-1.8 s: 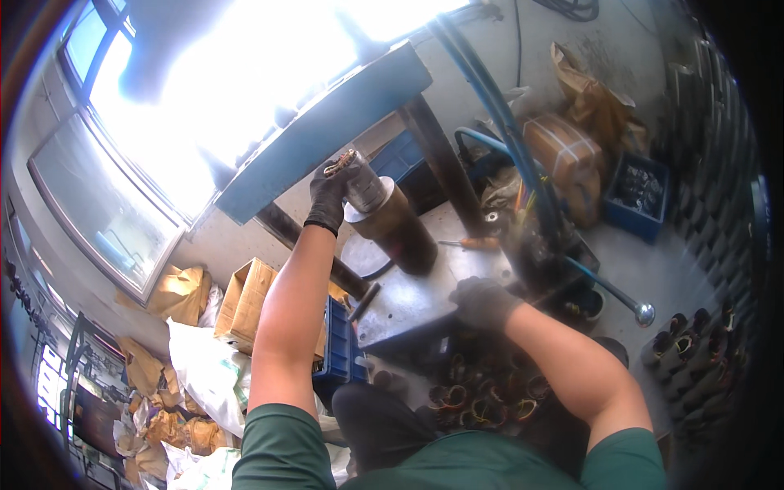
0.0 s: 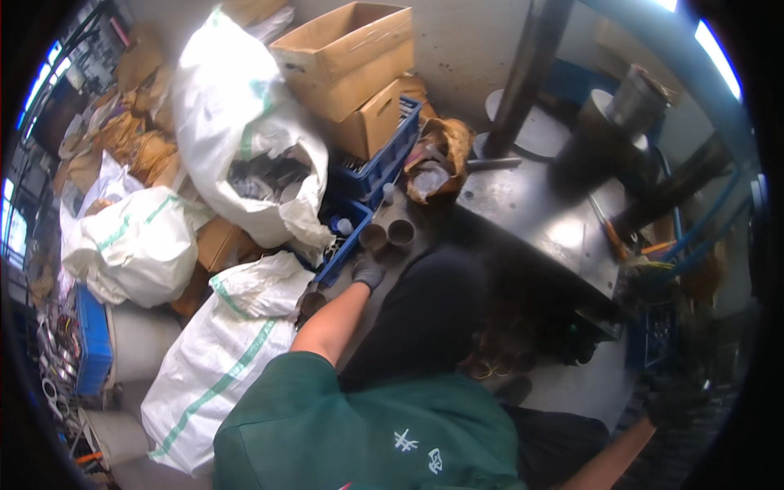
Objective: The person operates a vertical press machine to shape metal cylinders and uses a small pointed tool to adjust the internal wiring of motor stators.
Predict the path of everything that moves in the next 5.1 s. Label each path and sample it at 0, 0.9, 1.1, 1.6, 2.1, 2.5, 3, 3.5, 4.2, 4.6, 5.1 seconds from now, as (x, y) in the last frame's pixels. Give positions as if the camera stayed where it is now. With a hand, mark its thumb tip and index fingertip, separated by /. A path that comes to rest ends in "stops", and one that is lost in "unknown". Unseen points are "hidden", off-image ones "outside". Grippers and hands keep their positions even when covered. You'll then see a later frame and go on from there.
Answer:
shiny steel motor sleeve: (374, 240) (386, 136) (550, 148) (667, 88) (630, 37) (625, 33) (625, 35) (625, 43) (632, 51) (627, 52) (637, 61)
blue press lever with chrome ball knob: hidden (670, 327) (672, 328) (677, 323) (668, 328) (666, 339) (640, 353) (613, 374) (621, 378) (663, 349) (628, 378)
left hand: (385, 265)/(371, 248) (342, 136)/(385, 131) (541, 149)/(539, 117) (661, 119)/(668, 60) (649, 51)/(621, 8) (643, 46)/(611, 10) (639, 64)/(608, 25) (628, 92)/(603, 65) (637, 103)/(605, 58) (631, 103)/(598, 53) (634, 107)/(603, 51)
right hand: (699, 369)/(708, 369) (711, 326)/(729, 341) (710, 326)/(727, 343) (706, 321)/(730, 340) (709, 324)/(723, 322) (713, 338)/(724, 326) (656, 383)/(660, 372) (588, 431)/(594, 436) (606, 429)/(610, 435) (698, 357)/(703, 345) (614, 428)/(619, 419)

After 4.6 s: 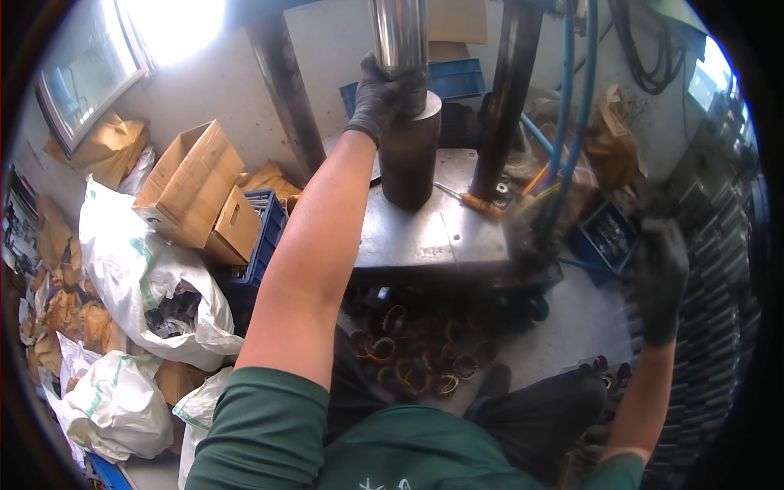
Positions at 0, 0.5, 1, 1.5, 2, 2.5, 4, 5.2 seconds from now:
shiny steel motor sleeve: (399, 34) (413, 35) (406, 41) (406, 46) (405, 50) (407, 54) (408, 61) (412, 69)
blue press lever with chrome ball knob: (600, 268) (579, 313) (573, 319) (574, 320) (571, 320) (568, 318) (571, 315) (608, 227)
left hand: (423, 79)/(378, 56) (431, 79)/(381, 50) (432, 79)/(391, 54) (424, 71)/(392, 56) (425, 68)/(392, 58) (425, 73)/(397, 62) (430, 80)/(415, 76) (435, 87)/(392, 71)
right hand: (643, 250)/(641, 235) (594, 370)/(595, 359) (578, 381)/(589, 384) (581, 378)/(591, 383) (582, 379)/(592, 383) (585, 377)/(593, 377) (602, 375)/(592, 363) (631, 144)/(642, 129)

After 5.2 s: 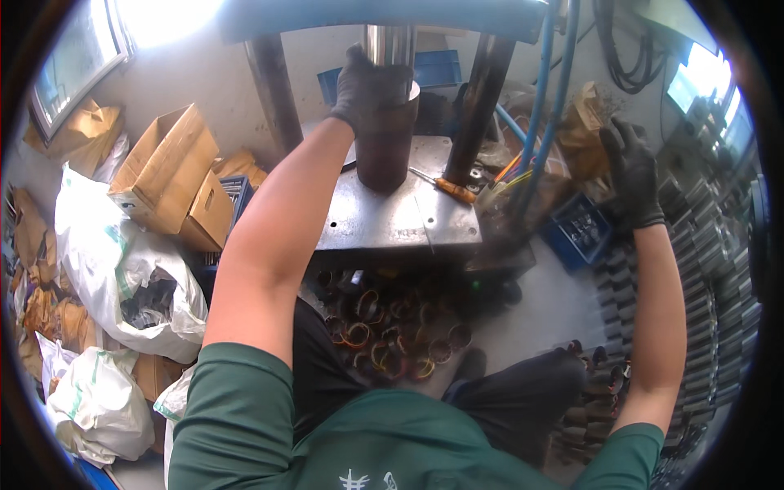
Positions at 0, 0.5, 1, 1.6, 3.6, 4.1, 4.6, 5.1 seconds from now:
wound motor stator with coloured leads: hidden hidden hidden hidden hidden (478, 315) (599, 359) (555, 429)
shiny steel motor sleeve: (390, 54) (323, 205) (282, 204) (296, 218) (320, 252) (476, 318) (594, 357) (548, 426)
blue press lever with chrome ball knob: (581, 205) (559, 273) (583, 288) stops
left hand: (412, 72)/(369, 56) (380, 195)/(377, 188) (367, 185)/(362, 197) (355, 183)/(343, 172) (416, 223)/(419, 210) (410, 220)/(404, 194) (371, 209)/(371, 189) (366, 236)/(375, 222)
right hand: (603, 131)/(615, 118) (569, 289)/(576, 270) (368, 227)/(382, 196) (382, 250)/(394, 197) (428, 198)/(429, 180) (512, 314)/(506, 304) (581, 354)/(577, 357) (521, 428)/(524, 425)

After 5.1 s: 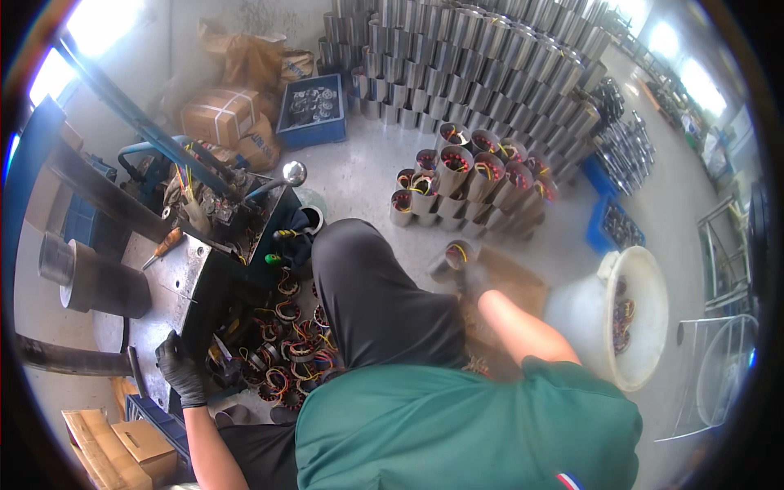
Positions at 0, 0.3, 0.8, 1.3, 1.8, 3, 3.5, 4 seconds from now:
wound motor stator with coloured leads: (457, 255) (438, 256) (388, 228) (370, 183) (334, 185) (334, 185) hidden hidden
shiny steel motor sleeve: (451, 260) (435, 263) (388, 232) (370, 189) (339, 190) (339, 190) hidden hidden
wound motor stator with red coils and coloured leads: hidden hidden hidden hidden hidden (362, 278) (189, 310) (159, 315)
left hand: (180, 344)/(171, 331) (210, 359)/(208, 347) (162, 342)/(158, 336) (164, 343)/(156, 345) (166, 340)/(159, 339) (178, 300)/(172, 302) (163, 319)/(148, 311) (165, 321)/(144, 317)
right hand: (457, 267)/(456, 262) (437, 267)/(437, 267) (393, 247)/(391, 251) (378, 198)/(371, 208) (336, 230)/(336, 234) (357, 274)/(342, 257) (202, 313)/(173, 293) (166, 320)/(150, 302)

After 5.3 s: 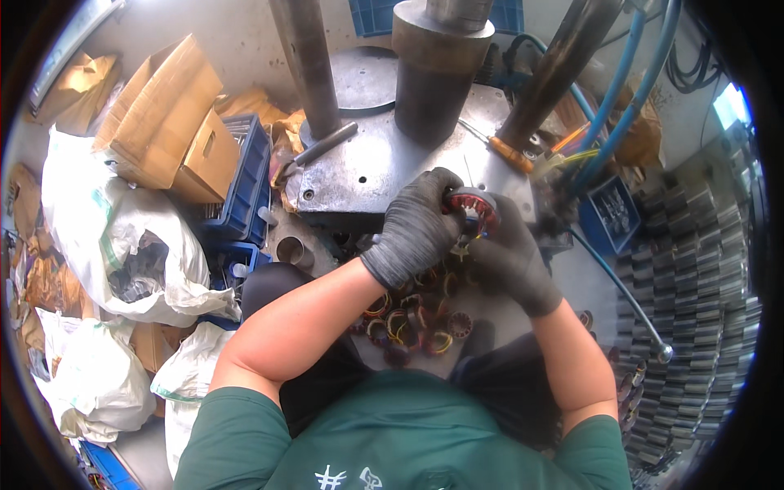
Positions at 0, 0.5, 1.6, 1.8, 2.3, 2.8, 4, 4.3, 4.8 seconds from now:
wound motor stator with red coils and coloured leads: (469, 213) (493, 226) (450, 177) (434, 159) (452, 185) (447, 187) (455, 197) (456, 202) (462, 216)
thin pointed metal pick: (468, 170) hidden hidden (537, 183) (545, 198) (548, 225) (528, 224) (556, 215) (553, 230)
left hand: (459, 212)/(454, 185) (486, 253)/(486, 177) (471, 236)/(440, 127) (462, 206)/(423, 122) (466, 224)/(444, 130) (459, 228)/(439, 135) (464, 248)/(450, 156) (461, 248)/(461, 160) (469, 239)/(462, 159)
right hand: (471, 242)/(473, 202) (491, 246)/(485, 204) (495, 216)/(487, 200) (524, 196)/(524, 189) (547, 202)/(534, 190) (573, 236)/(546, 218) (566, 232)/(532, 219) (587, 225)/(566, 211) (544, 213)/(530, 193)

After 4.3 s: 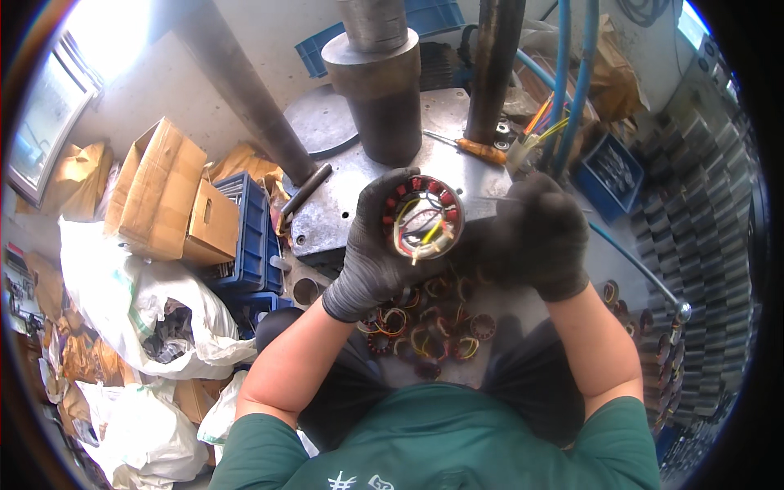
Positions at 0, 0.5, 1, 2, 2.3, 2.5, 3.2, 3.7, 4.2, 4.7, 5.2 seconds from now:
wound motor stator with red coils and coloured leads: (421, 217) (421, 232) (417, 205) (364, 177) (354, 173) (355, 172) (359, 175) (366, 166) outside outside outside
thin pointed metal pick: (521, 202) (523, 217) (533, 211) (500, 212) (499, 215) (500, 215) (460, 193) hidden hidden hidden hidden
left hand: (441, 258)/(412, 178) (440, 250)/(399, 181) (394, 201)/(427, 187) (309, 174)/(392, 160) (301, 174)/(381, 152) (301, 173)/(382, 152) (305, 174)/(386, 156) (400, 194)/(334, 140) (380, 4)/outside outside (366, 2)/outside
right hand: (555, 203)/(527, 196) (506, 204)/(489, 189) (512, 201)/(496, 177) (496, 218)/(485, 200) (491, 219)/(480, 202) (492, 218)/(484, 201) (463, 213)/(454, 192) (436, 241)/(438, 209) (430, 230)/(432, 212) (433, 223)/(433, 214) (438, 220)/(436, 212)

